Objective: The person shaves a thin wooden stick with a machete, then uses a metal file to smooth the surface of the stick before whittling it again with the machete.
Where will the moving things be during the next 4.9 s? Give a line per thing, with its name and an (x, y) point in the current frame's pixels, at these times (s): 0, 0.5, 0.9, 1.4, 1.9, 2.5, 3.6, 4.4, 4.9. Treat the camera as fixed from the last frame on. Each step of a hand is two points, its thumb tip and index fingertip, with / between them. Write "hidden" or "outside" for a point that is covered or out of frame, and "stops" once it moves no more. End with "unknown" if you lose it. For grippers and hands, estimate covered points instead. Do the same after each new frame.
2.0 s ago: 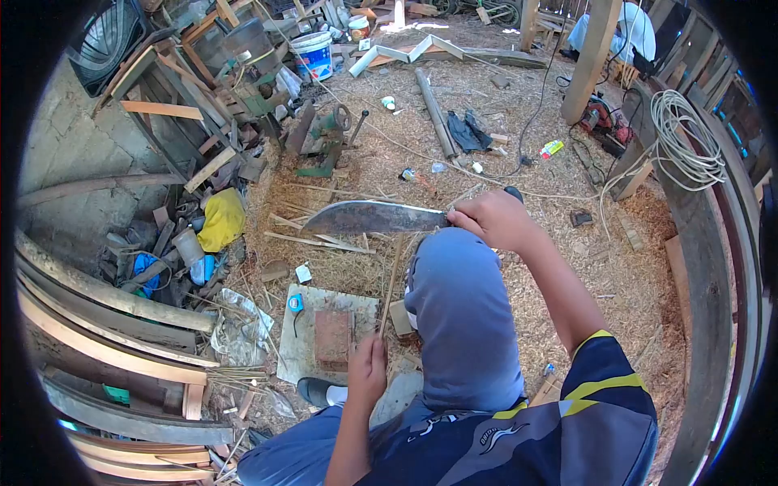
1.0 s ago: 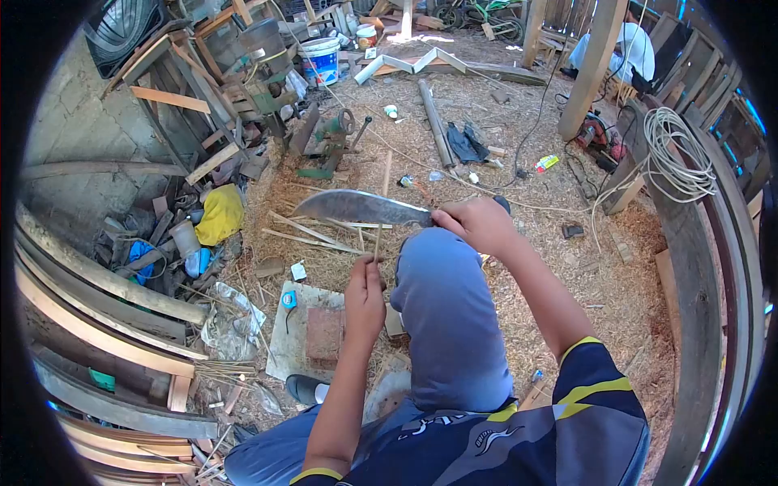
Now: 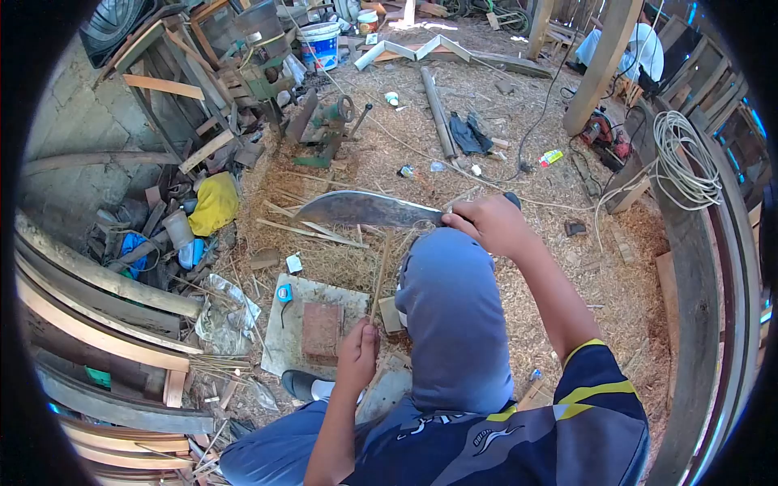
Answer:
machete with black handle: (391, 211) (374, 225) (376, 222) (378, 223) (370, 234) (376, 226) (385, 146) (406, 132) (379, 221)
thin wooden stick: (379, 282) (400, 233) (399, 222) (381, 277) (385, 206) (388, 216) (373, 251) (392, 187) (417, 153)
left hand: (368, 325)/(376, 337) (382, 280)/(386, 282) (380, 271)/(383, 276) (366, 322)/(371, 331) (372, 262)/(377, 270) (378, 272)/(376, 273) (375, 259)/(382, 258) (365, 272)/(374, 277) (381, 242)/(392, 255)
right hand: (442, 219)/(456, 224) (427, 223)/(445, 225) (429, 223)/(449, 226) (428, 223)/(450, 226) (421, 225)/(448, 226) (431, 223)/(451, 225) (394, 205)/(408, 206) (425, 170)/(424, 189) (433, 225)/(449, 224)

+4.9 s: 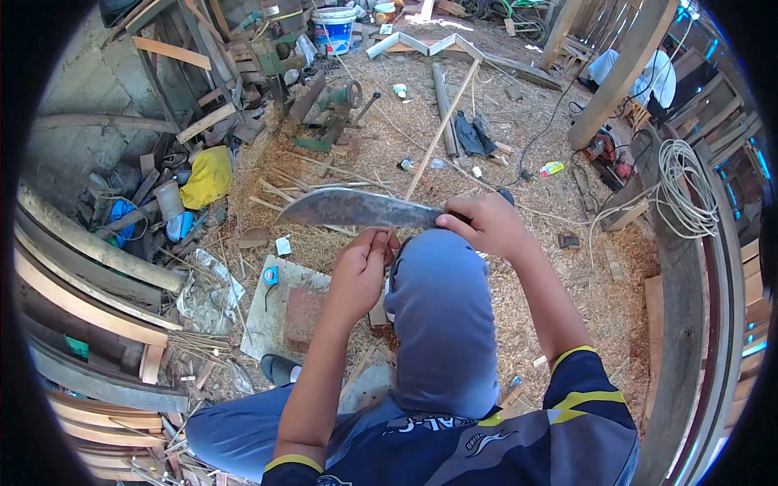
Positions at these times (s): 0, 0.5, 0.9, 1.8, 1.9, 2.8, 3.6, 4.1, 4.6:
machete with black handle: (383, 211) (381, 218) (399, 207) (393, 213) (395, 213) (404, 208) (394, 208) stops
thin wooden stick: (432, 146) (435, 141) (428, 162) (436, 143) (439, 150) (419, 189) (421, 176) (417, 195) (413, 184)
left hand: (384, 233)/(393, 247) (387, 234)/(394, 246) (381, 261)/(388, 271) (398, 236)/(404, 249) (395, 243)/(398, 254) (376, 286)/(379, 292) (377, 272)/(378, 270) (369, 295)/(368, 294) (370, 286)/(370, 286)
right hand: (438, 222)/(454, 223) (435, 221)/(454, 222) (453, 219)/(468, 224) (451, 219)/(469, 222) (452, 220)/(470, 221) (458, 220)/(474, 224) (449, 221)/(462, 224) stops

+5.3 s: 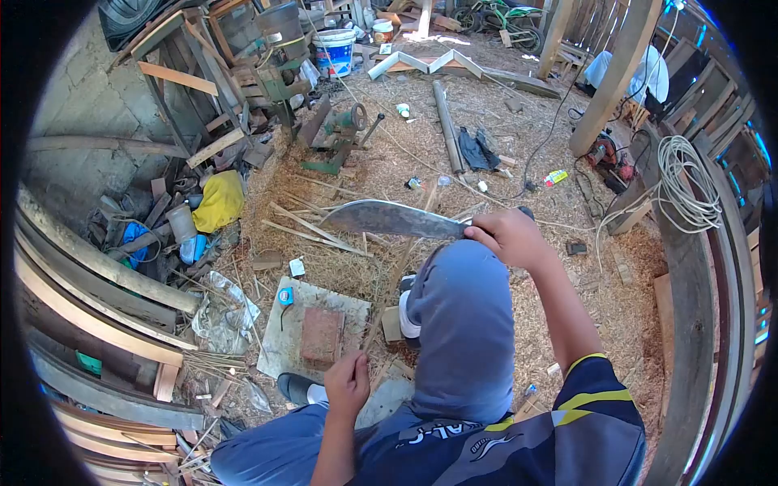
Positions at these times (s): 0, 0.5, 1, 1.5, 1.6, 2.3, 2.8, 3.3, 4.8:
machete with black handle: (416, 222) (401, 227) (402, 225) (383, 235) (380, 237) (383, 235) (398, 227) (382, 241) (395, 231)
thin wooden stick: (401, 267) (412, 197) (397, 241) (411, 169) (410, 173) (407, 172) (407, 227) (407, 186) (406, 216)
left hand: (362, 357)/(364, 356) (381, 301)/(382, 303) (368, 333)/(370, 335) (386, 262)/(391, 269) (382, 266)/(387, 273) (384, 259)/(390, 269) (379, 325)/(385, 335) (382, 280)/(387, 294) (380, 312)/(385, 320)
right hand: (467, 233)/(475, 235) (452, 237)/(465, 238) (452, 235)/(460, 237) (434, 242)/(449, 239) (433, 242)/(448, 238) (436, 240)/(452, 239) (449, 238)/(461, 239) (435, 240)/(456, 237) (447, 238)/(461, 237)

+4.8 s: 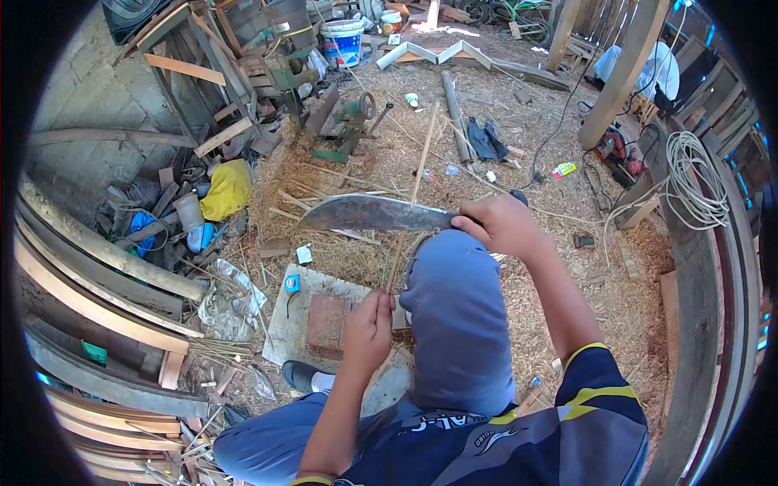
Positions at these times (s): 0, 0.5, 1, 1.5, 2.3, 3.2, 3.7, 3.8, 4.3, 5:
thin wooden stick: (413, 200) (416, 165) (405, 191) (409, 205) (411, 217) (410, 215) (408, 176) (408, 173) (400, 205) (401, 232)
left hand: (385, 296)/(390, 305) (392, 263)/(397, 272) (385, 288)/(390, 297) (389, 298)/(393, 306) (386, 316)/(388, 322) (384, 316)/(385, 318) (390, 270)/(396, 278) (388, 265)/(395, 274) (381, 303)/(392, 310) (378, 325)/(385, 337)

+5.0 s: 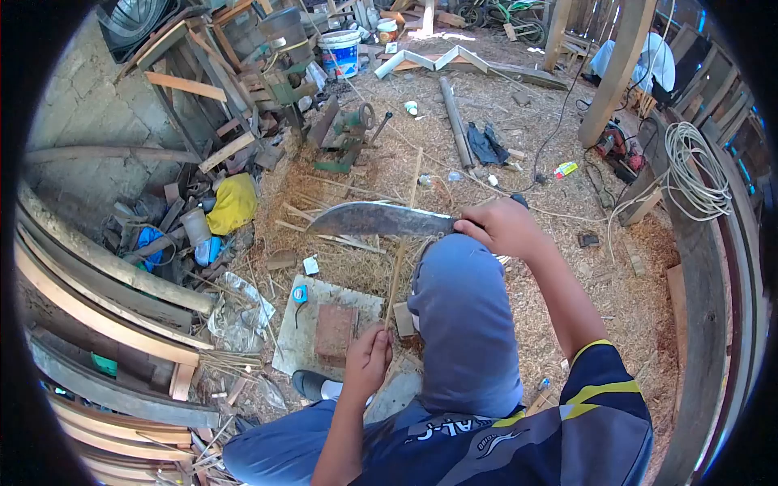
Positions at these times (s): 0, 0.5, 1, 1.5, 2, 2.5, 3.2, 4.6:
machete with black handle: (405, 221) (394, 228) (393, 227) (398, 223) (397, 226) (401, 223) (406, 218) (310, 150)
thin wooden stick: (402, 239) (416, 184) (411, 165) (408, 205) (403, 227) (403, 247) (398, 303) (336, 274)
left hand: (382, 331)/(390, 343) (391, 268)/(399, 283) (394, 257)/(397, 267) (389, 295)/(394, 302) (385, 320)/(389, 325) (385, 336)/(388, 341) (382, 367)/(386, 372) (349, 357)/(350, 355)
right hand: (455, 228)/(469, 228) (444, 232)/(462, 231) (443, 232)/(459, 230) (448, 230)/(461, 230) (448, 229)/(465, 229) (452, 229)/(463, 228) (455, 228)/(465, 228) (321, 208)/(339, 204)

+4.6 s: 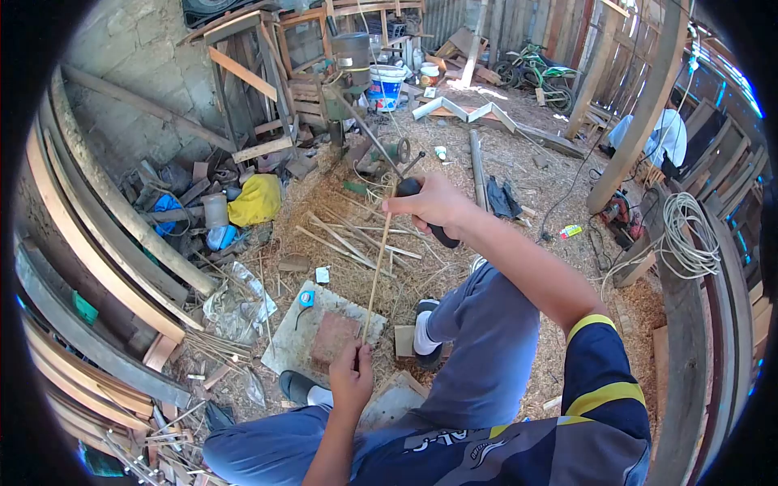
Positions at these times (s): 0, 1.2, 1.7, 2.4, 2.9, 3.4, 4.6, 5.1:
machete with black handle: (387, 158) (366, 185) (362, 177) (367, 181) (371, 178) (373, 189) (330, 335) (313, 351)
thin wooden stick: (378, 267) (360, 272) (360, 271) (366, 278) (362, 331) (307, 332) (283, 336) (268, 342)
left hand: (365, 349)/(365, 348) (359, 353)/(358, 357) (355, 358)/(357, 357) (367, 365)/(373, 364) (369, 372)/(360, 361) (300, 349)/(290, 348) (284, 335)/(281, 342) (277, 339)/(276, 343)
right hand: (385, 206)/(397, 207) (358, 221)/(367, 225) (355, 218)/(358, 229) (356, 215)/(359, 226) (360, 215)/(364, 224) (358, 221)/(373, 228) (344, 349)/(363, 361) (320, 362)/(336, 369)

